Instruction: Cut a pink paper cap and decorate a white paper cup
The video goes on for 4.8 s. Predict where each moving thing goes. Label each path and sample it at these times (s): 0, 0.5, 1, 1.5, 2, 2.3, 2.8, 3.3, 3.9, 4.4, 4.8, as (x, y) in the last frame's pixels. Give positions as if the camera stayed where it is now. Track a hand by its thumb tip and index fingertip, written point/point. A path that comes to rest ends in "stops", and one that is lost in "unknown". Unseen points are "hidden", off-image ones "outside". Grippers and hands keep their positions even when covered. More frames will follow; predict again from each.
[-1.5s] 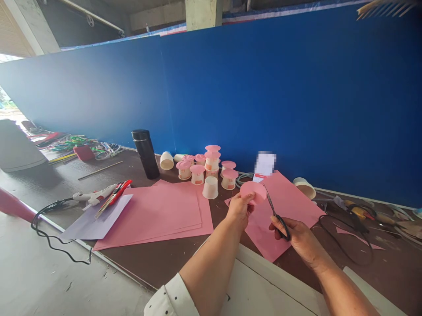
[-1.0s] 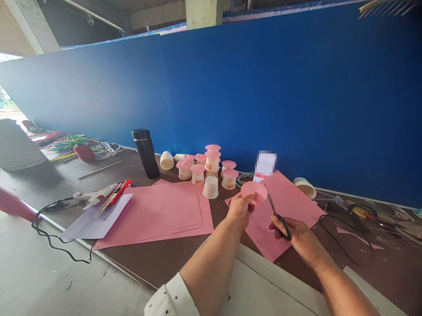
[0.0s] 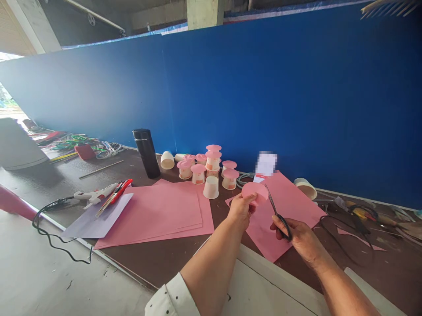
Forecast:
pink paper circle: (255, 193) (255, 193) (255, 194) (253, 192) (254, 194) (254, 193) (243, 189) (239, 191) (248, 203) (259, 215) (270, 227)
black-handled scissors: (278, 217) (278, 217) (278, 216) (279, 214) (280, 215) (280, 216) (274, 218) (287, 214) stops
left hand: (258, 192)/(252, 193) (257, 192)/(252, 193) (257, 192)/(251, 193) (256, 193)/(251, 193) (257, 194)/(252, 194) (256, 194)/(251, 195) (242, 194)/(241, 195) (243, 195)/(239, 196) (248, 204)/(243, 200) (258, 219)/(256, 211) (271, 231)/(271, 228)
right hand: (274, 217)/(273, 232) (273, 218)/(274, 232) (274, 217)/(275, 233) (275, 216)/(274, 229) (274, 219)/(276, 229) (273, 220)/(275, 230) (270, 224)/(272, 234) (277, 217)/(279, 229) stops

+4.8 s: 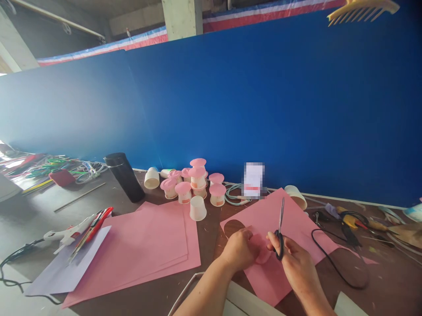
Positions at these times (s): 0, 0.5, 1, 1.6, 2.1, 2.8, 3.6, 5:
pink paper circle: (260, 248) (253, 219) (255, 227) (255, 222) (235, 208) (240, 207) (243, 209) (243, 211)
black-handled scissors: (280, 233) (265, 247) (258, 250) (254, 248) (263, 231) (254, 243) stops
left hand: (261, 252)/(261, 249) (250, 221)/(252, 222) (261, 228)/(259, 232) (254, 223)/(250, 233) (235, 213)/(235, 217) (238, 212)/(236, 219) (245, 215)/(240, 223) (245, 216)/(241, 223)
right hand: (270, 237)/(270, 247) (258, 247)/(261, 257) (256, 256)/(256, 257) (257, 249)/(253, 242) (266, 240)/(260, 231) (253, 247)/(249, 241) stops

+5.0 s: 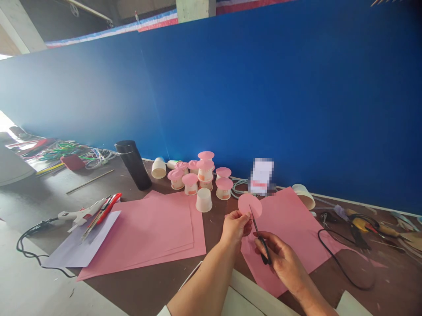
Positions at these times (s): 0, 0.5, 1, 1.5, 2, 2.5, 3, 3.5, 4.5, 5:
pink paper circle: (250, 206) (250, 207) (250, 207) (250, 207) (250, 207) (249, 207) (247, 210) (245, 206) (254, 217) (264, 226)
black-handled scissors: (259, 237) (260, 238) (259, 238) (260, 238) (261, 239) (261, 240) (261, 243) (276, 238) (274, 241) (274, 269)
pink paper sheet with cut-out: (284, 227) (284, 227) (284, 227) (284, 227) (284, 227) (284, 227) (284, 227) (284, 227) (282, 229) (289, 258)
left hand: (252, 211)/(246, 217) (252, 212)/(247, 218) (252, 211)/(247, 218) (252, 211)/(247, 218) (252, 211)/(247, 218) (251, 211)/(246, 217) (247, 208)/(244, 215) (245, 209)/(242, 214) (255, 222)/(252, 223) (259, 231)/(254, 236)
right hand: (257, 240)/(253, 233) (256, 241)/(255, 233) (256, 242)/(255, 234) (257, 242)/(255, 235) (257, 243)/(256, 233) (258, 244)/(257, 234) (258, 247)/(256, 238) (275, 246)/(278, 242) (277, 239)/(287, 232) (297, 262)/(304, 279)

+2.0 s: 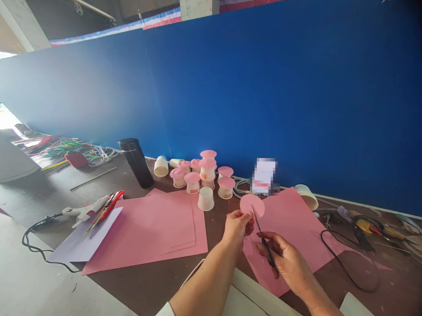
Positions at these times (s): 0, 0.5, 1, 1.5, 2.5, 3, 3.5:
pink paper circle: (253, 206) (251, 206) (250, 210) (247, 205) (256, 216) (266, 225) (262, 222)
black-handled scissors: (263, 239) (263, 240) (263, 243) (278, 238) (276, 241) (275, 268) (275, 268)
pink paper sheet with cut-out: (286, 227) (286, 227) (286, 227) (286, 227) (289, 231) (299, 270) (307, 270)
left hand: (255, 210)/(249, 217) (254, 210)/(249, 217) (249, 207)/(246, 215) (248, 208)/(244, 214) (257, 222)/(255, 223) (261, 230)/(257, 235) (263, 226)/(260, 229)
right hand: (259, 243)/(258, 232) (260, 244)/(259, 233) (260, 247)/(258, 237) (277, 246)/(280, 242) (279, 239)/(289, 232) (299, 262)/(307, 279) (313, 217)/(304, 211)

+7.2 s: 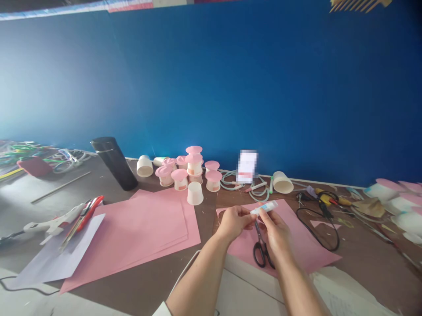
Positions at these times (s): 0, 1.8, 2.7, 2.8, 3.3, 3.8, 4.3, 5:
white glue stick: (264, 209) (277, 209) (266, 212) (265, 211) (267, 211) (264, 213) stops
clear glue stick cap: (253, 212) hidden (227, 206) stops
left hand: (260, 214)/(254, 216) (245, 200)/(246, 213) (232, 219)/(233, 217) (234, 222)/(237, 222) (239, 237)/(238, 233) (243, 244)/(243, 239) (235, 226)/(238, 224) (238, 225)/(239, 223)
right hand: (262, 211)/(259, 205) (273, 208)/(274, 217) (265, 210)/(264, 214) (264, 211)/(263, 214) (266, 211)/(263, 215) (260, 211)/(259, 214) (259, 211)/(259, 216) (262, 210)/(259, 210)

